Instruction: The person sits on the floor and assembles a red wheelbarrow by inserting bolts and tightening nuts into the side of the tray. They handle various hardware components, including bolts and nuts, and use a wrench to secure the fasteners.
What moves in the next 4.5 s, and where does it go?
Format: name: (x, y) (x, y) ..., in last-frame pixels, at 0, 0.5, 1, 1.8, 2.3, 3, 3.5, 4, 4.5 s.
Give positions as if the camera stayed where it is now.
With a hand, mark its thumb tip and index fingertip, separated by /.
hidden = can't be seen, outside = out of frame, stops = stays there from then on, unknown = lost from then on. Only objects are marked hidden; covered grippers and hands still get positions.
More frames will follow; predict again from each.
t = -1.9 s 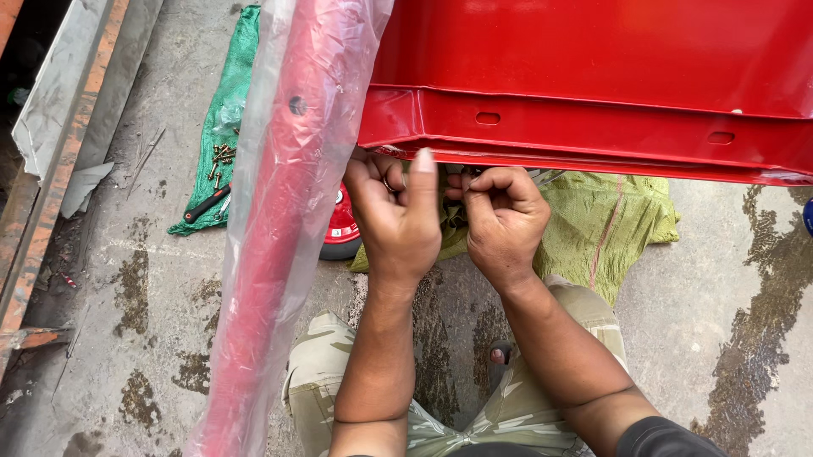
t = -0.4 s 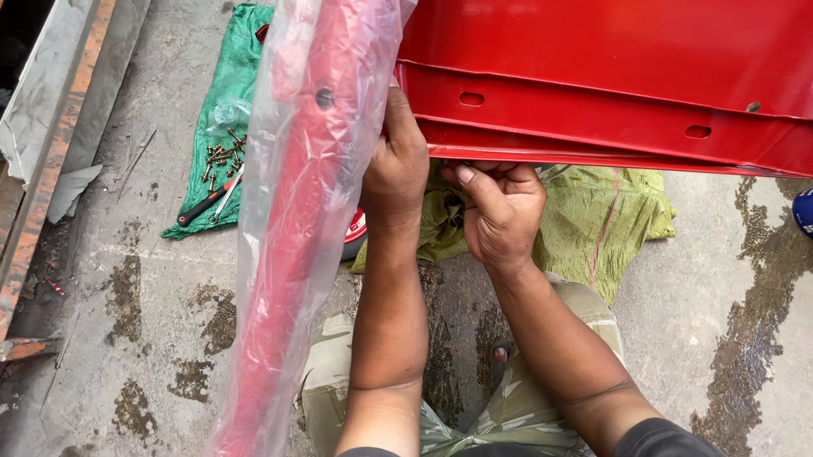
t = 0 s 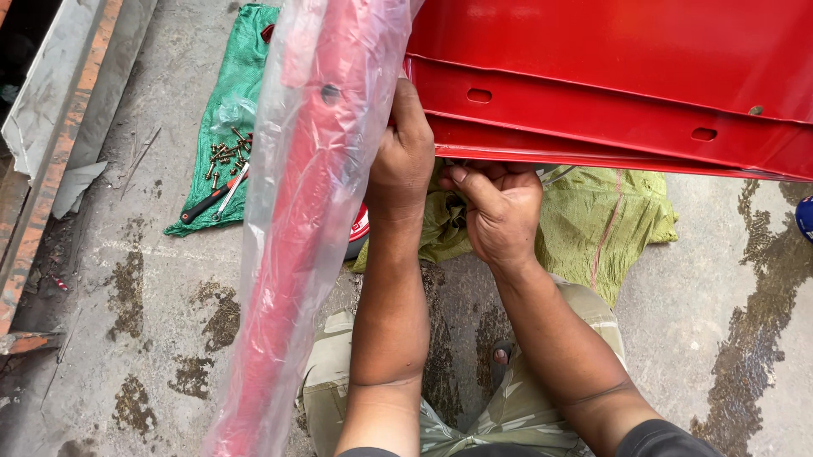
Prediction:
red handle frame with crossbar and plastic-wrapped tubes: (584, 114) (594, 127) (619, 126) (612, 125) (617, 129) stops
left hand: (393, 82)/(404, 103) (398, 97)/(389, 104) (431, 99)/(429, 100) (490, 128)/(413, 121) (458, 72)/(432, 84) (458, 73)/(434, 91) (452, 82)/(433, 110) (455, 79)/(436, 100) (447, 83)/(430, 87)
right hand: (457, 176)/(472, 151) (465, 179)/(480, 166) (487, 165)/(493, 154) (491, 157)/(496, 150) (532, 147)/(536, 112) (566, 149)/(523, 97) (538, 133)/(509, 96) (533, 119)/(493, 88) (530, 117)/(491, 90)

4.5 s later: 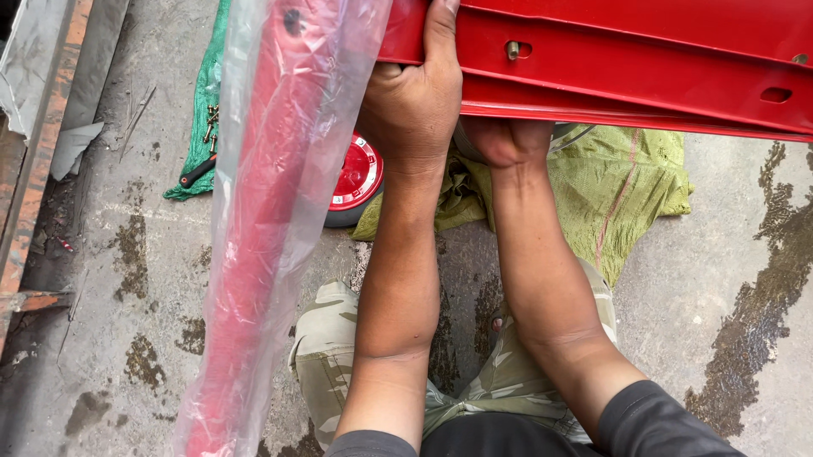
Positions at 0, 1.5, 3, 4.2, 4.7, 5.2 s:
red handle frame with crossbar and plastic-wrapped tubes: (638, 72) (665, 49) (677, 52) (699, 54) (702, 59) (664, 54)
short brass bolt: (512, 49) (516, 40) hidden hidden (530, 50) (527, 45)
brass flange nut: hidden hidden hidden (542, 31) (532, 47) (516, 46)
left hand: (445, 6)/(426, 13) (493, 80)/(490, 6) (522, 56)/(526, 37) (544, 56)/(529, 43) (510, 78)/(515, 12) (507, 90)/(493, 25)
right hand: (540, 57)/(498, 28) (538, 65)/(523, 63) (528, 90)/(537, 64) (543, 53)/(566, 38) (532, 65)/(552, 61) (529, 48)/(518, 30)

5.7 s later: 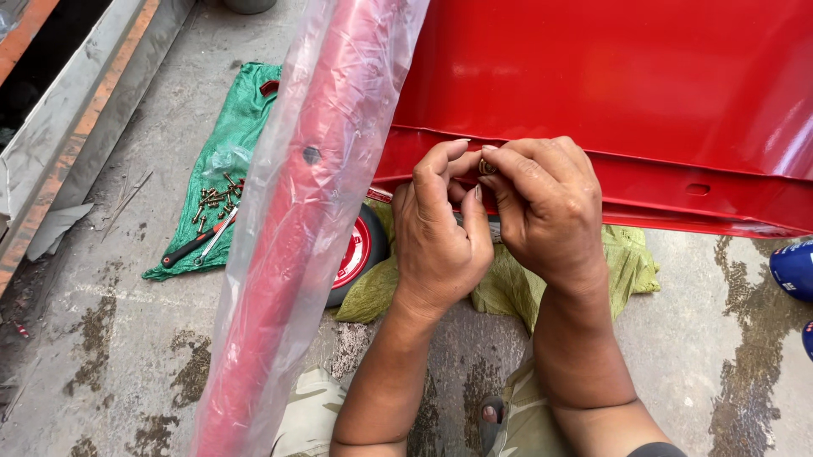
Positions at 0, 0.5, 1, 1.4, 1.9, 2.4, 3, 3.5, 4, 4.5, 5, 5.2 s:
left hand: (473, 206)/(463, 155) (464, 200)/(461, 154) (465, 202)/(469, 156) (464, 200)/(463, 151) (462, 204)/(464, 154) (462, 208)/(457, 151) (458, 206)/(453, 148) (456, 212)/(456, 152) (460, 216)/(458, 152) (460, 214)/(458, 152) stops
right hand: (493, 172)/(486, 159) (483, 178)/(488, 164) (492, 183)/(487, 167) (482, 178)/(494, 168) (474, 181)/(492, 171) (476, 188)/(490, 148) (486, 192)/(514, 197) (480, 202)/(526, 216) (478, 200)/(522, 218) (474, 202)/(523, 222) (505, 186)/(509, 203) (516, 189)/(500, 133)

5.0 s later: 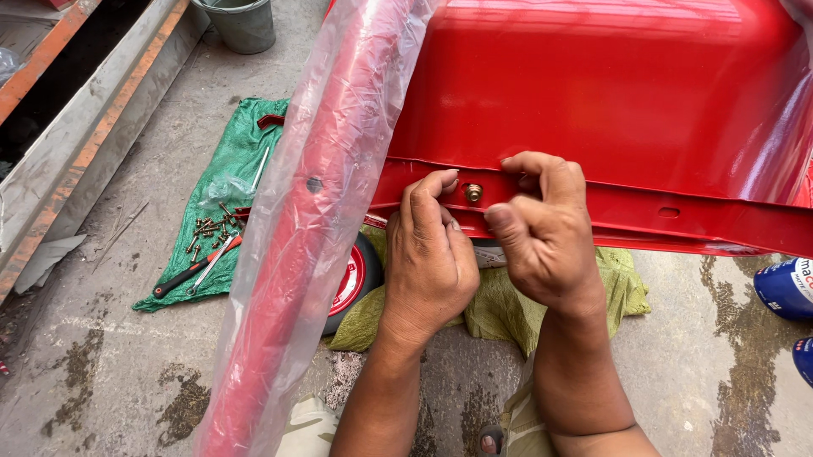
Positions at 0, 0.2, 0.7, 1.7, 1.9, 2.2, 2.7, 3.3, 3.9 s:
left hand: (452, 236)/(454, 182) (453, 236)/(454, 182) (452, 237)/(454, 183) (450, 239)/(455, 184) (451, 238)/(453, 182) (452, 232)/(462, 179) (475, 204)/(477, 195) stops
right hand: (494, 214)/(498, 230) (504, 217)/(488, 166) (521, 230)/(492, 174) (468, 205)/(465, 186) (468, 197)/(483, 195) (476, 200)/(471, 178) (494, 202)/(486, 197) (485, 207)/(481, 187) (499, 218)/(484, 188)

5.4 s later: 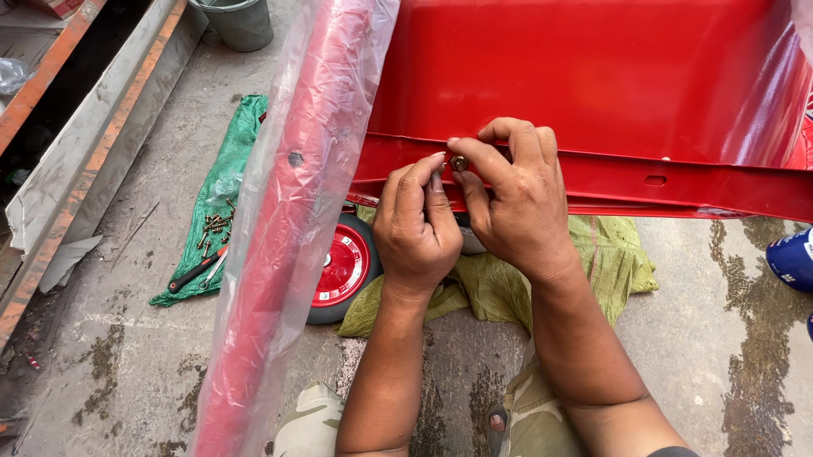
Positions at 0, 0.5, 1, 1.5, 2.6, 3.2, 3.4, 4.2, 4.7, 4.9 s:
red handle frame with crossbar and plastic-wrapped tubes: (572, 175) (572, 175) (544, 167) (594, 175) stops
left hand: (430, 182)/(443, 161) (434, 184)/(447, 164) (490, 175)/(489, 150) (471, 179)/(472, 158) outside outside outside outside outside outside
right hand: (463, 174)/(457, 153) (462, 170)/(458, 166) (514, 160)/(527, 135) (490, 175)/(497, 162) outside outside outside outside outside outside

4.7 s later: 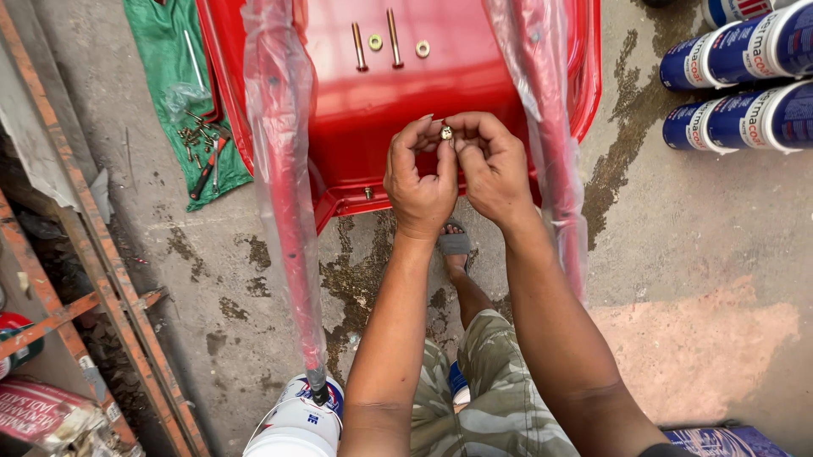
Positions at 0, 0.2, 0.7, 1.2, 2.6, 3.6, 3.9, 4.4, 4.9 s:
red handle frame with crossbar and plastic-wrapped tubes: (438, 188) (438, 188) (438, 188) (438, 188) (419, 201) (423, 201) (425, 202) (429, 212) (429, 209)
short brass bolt: (446, 132) (451, 171) (472, 199) (479, 213) (489, 220) (487, 206) stops
left hand: (444, 147)/(430, 127) (446, 182)/(434, 168) (469, 207)/(465, 203) (472, 215)/(470, 212) (476, 198)/(465, 203) (474, 202)/(473, 201) (473, 203)/(472, 203) (481, 220)/(478, 214) (486, 222)/(485, 212)
right hand: (465, 149)/(451, 128) (456, 181)/(451, 162) (476, 201)/(479, 196) (480, 217)/(485, 214) (489, 223)/(493, 222) (487, 209)/(492, 208) (488, 216)/(494, 213) stops

